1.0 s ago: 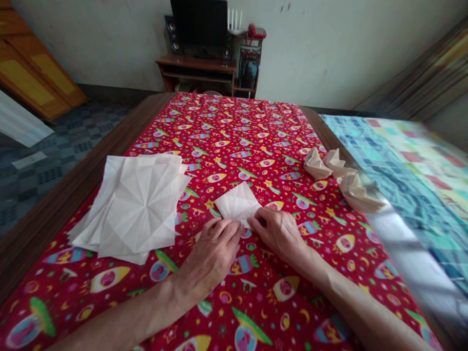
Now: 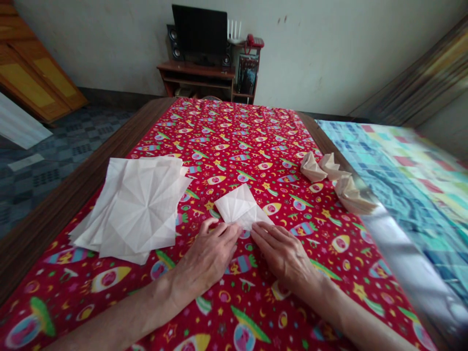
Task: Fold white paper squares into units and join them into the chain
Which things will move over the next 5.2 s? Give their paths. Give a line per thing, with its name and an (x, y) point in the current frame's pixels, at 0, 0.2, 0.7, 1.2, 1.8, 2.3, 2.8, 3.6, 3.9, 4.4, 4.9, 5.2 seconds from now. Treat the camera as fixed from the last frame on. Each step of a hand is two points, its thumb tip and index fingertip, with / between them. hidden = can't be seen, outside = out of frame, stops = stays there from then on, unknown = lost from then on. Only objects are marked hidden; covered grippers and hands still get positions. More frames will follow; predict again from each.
folded white paper square: (241, 208) (242, 210) (241, 207) (240, 206) (246, 214) (249, 213) (250, 212) (250, 211) (249, 212) (252, 211) (244, 211) (244, 211)
left hand: (235, 244)/(243, 237) (229, 245)/(241, 235) (217, 220)/(238, 208) (219, 213)/(235, 208) (242, 235)/(242, 235) (243, 221)/(232, 223) (243, 224)/(235, 221) (244, 224)/(236, 220) (243, 223)/(237, 216) (241, 221)/(250, 202) (244, 257)/(251, 234) (247, 259)/(255, 236)
right hand: (264, 249)/(249, 234) (271, 253)/(254, 236) (255, 232)/(250, 227) (266, 213)/(256, 212) (268, 233)/(254, 229) (269, 232)/(254, 231) (267, 234)/(252, 228) (262, 240)/(248, 231) (261, 240)/(248, 231) (259, 241)/(249, 231) (260, 240)/(247, 231) (264, 236)/(249, 232)

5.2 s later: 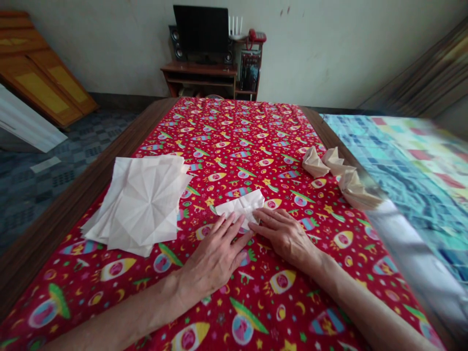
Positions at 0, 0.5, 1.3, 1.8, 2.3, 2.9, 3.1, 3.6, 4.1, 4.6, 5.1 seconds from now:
left hand: (247, 253)/(254, 231) (246, 253)/(254, 231) (234, 239)/(241, 221) (232, 228)/(240, 221) (242, 219)/(244, 208) (244, 217)/(242, 209) (247, 224)/(259, 216) (237, 231)/(257, 220) (232, 232)/(253, 218) (241, 224)/(252, 215) (234, 218)/(233, 191)
right hand: (264, 231)/(249, 227) (263, 233)/(249, 226) (259, 228)/(243, 216) (268, 237)/(253, 233) (258, 213)/(254, 202) (254, 208)/(257, 208) (254, 206)/(256, 207) (262, 221)/(249, 217) (264, 248)/(250, 231) (257, 209)/(257, 204) (256, 203)/(250, 187)

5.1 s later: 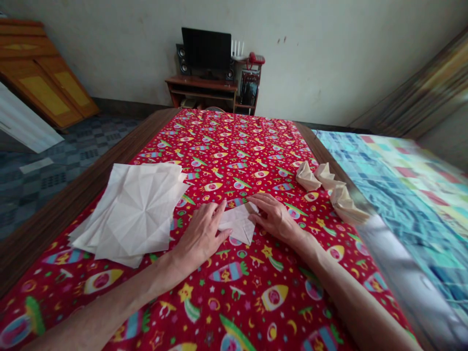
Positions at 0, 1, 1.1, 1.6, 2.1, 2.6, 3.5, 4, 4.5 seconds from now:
folded white paper square: (241, 221) (249, 228) (249, 227) (245, 227) (245, 227) (242, 222) (243, 225) (243, 226) (240, 219)
left hand: (228, 229)/(228, 202) (238, 230)/(245, 223) (240, 232)/(245, 222) (242, 224)/(235, 222) (239, 223)/(241, 212) (241, 268)/(251, 250) (236, 265)/(249, 256) stops
right hand: (250, 215)/(244, 199) (265, 224)/(262, 217) (265, 225)/(261, 215) (257, 237)/(251, 239) (255, 236)/(246, 231) (255, 237)/(246, 233) (254, 228)/(260, 233) (254, 227)/(260, 234) (257, 248)/(238, 235)

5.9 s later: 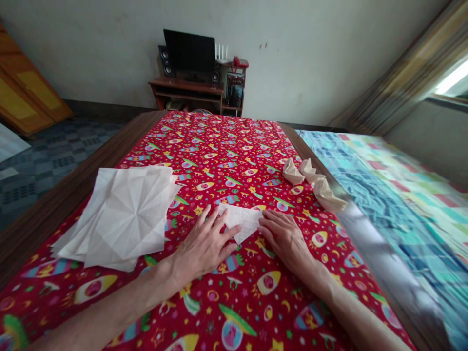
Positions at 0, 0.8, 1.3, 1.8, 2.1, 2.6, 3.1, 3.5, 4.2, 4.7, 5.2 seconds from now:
left hand: (236, 244)/(241, 226) (232, 219)/(237, 204) (232, 219)/(229, 216) (227, 221)/(229, 223) (220, 227)/(230, 222) (248, 252)/(254, 227) (236, 247)/(244, 226) (218, 236)/(226, 219) (231, 222)/(233, 208) (229, 205)/(238, 196) (224, 229)/(230, 228)
right hand: (261, 229)/(256, 222) (258, 219)/(256, 214) (258, 219)/(257, 218) (263, 226)/(258, 225) (265, 231)/(258, 225) (263, 238)/(253, 224) (257, 249)/(254, 228) (263, 237)/(256, 228) (256, 225)/(258, 203) (258, 209)/(260, 214) (255, 232)/(250, 228)

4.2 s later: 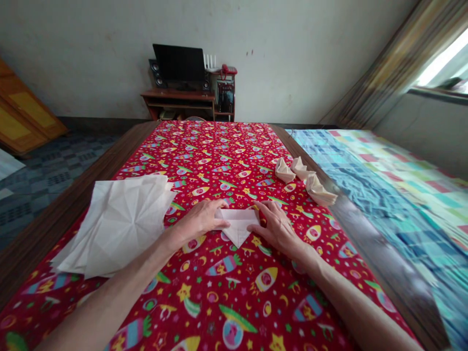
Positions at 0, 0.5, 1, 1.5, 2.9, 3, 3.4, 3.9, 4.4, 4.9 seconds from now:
folded white paper square: (238, 224) (236, 213) (234, 221) (232, 218) (235, 216) (235, 215) (234, 215) (231, 217) stops
left hand: (228, 223)/(228, 210) (223, 207)/(232, 198) (220, 230)/(226, 229) (216, 222)/(211, 230) (222, 240)/(241, 224) (222, 241)/(242, 224) (218, 245)/(238, 225) (192, 247)/(219, 229) (206, 225)/(221, 215) (215, 225)/(225, 215)
right hand: (252, 225)/(252, 203) (251, 208)/(254, 213) (251, 231)/(246, 228) (252, 220)/(255, 227) (252, 215)/(252, 212) (252, 224)/(244, 218) (249, 245)/(239, 226) (261, 243)/(248, 227) (237, 225)/(236, 224) (239, 223)/(233, 222)

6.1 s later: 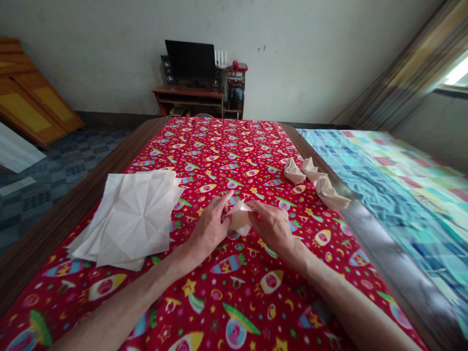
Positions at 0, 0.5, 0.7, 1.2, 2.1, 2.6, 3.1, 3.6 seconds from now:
left hand: (226, 213)/(235, 192) (230, 221)/(241, 210) (229, 222)/(242, 212) (228, 221)/(242, 209) (233, 229)/(237, 225) (233, 232)/(239, 226) (231, 227)/(233, 228) (231, 219)/(226, 222)
right hand: (252, 211)/(248, 211) (252, 221)/(244, 215) (251, 228)/(243, 219) (249, 227)/(243, 225) (246, 237)/(241, 234) (250, 233)/(247, 234) (251, 228)/(247, 230) (251, 221)/(254, 225)

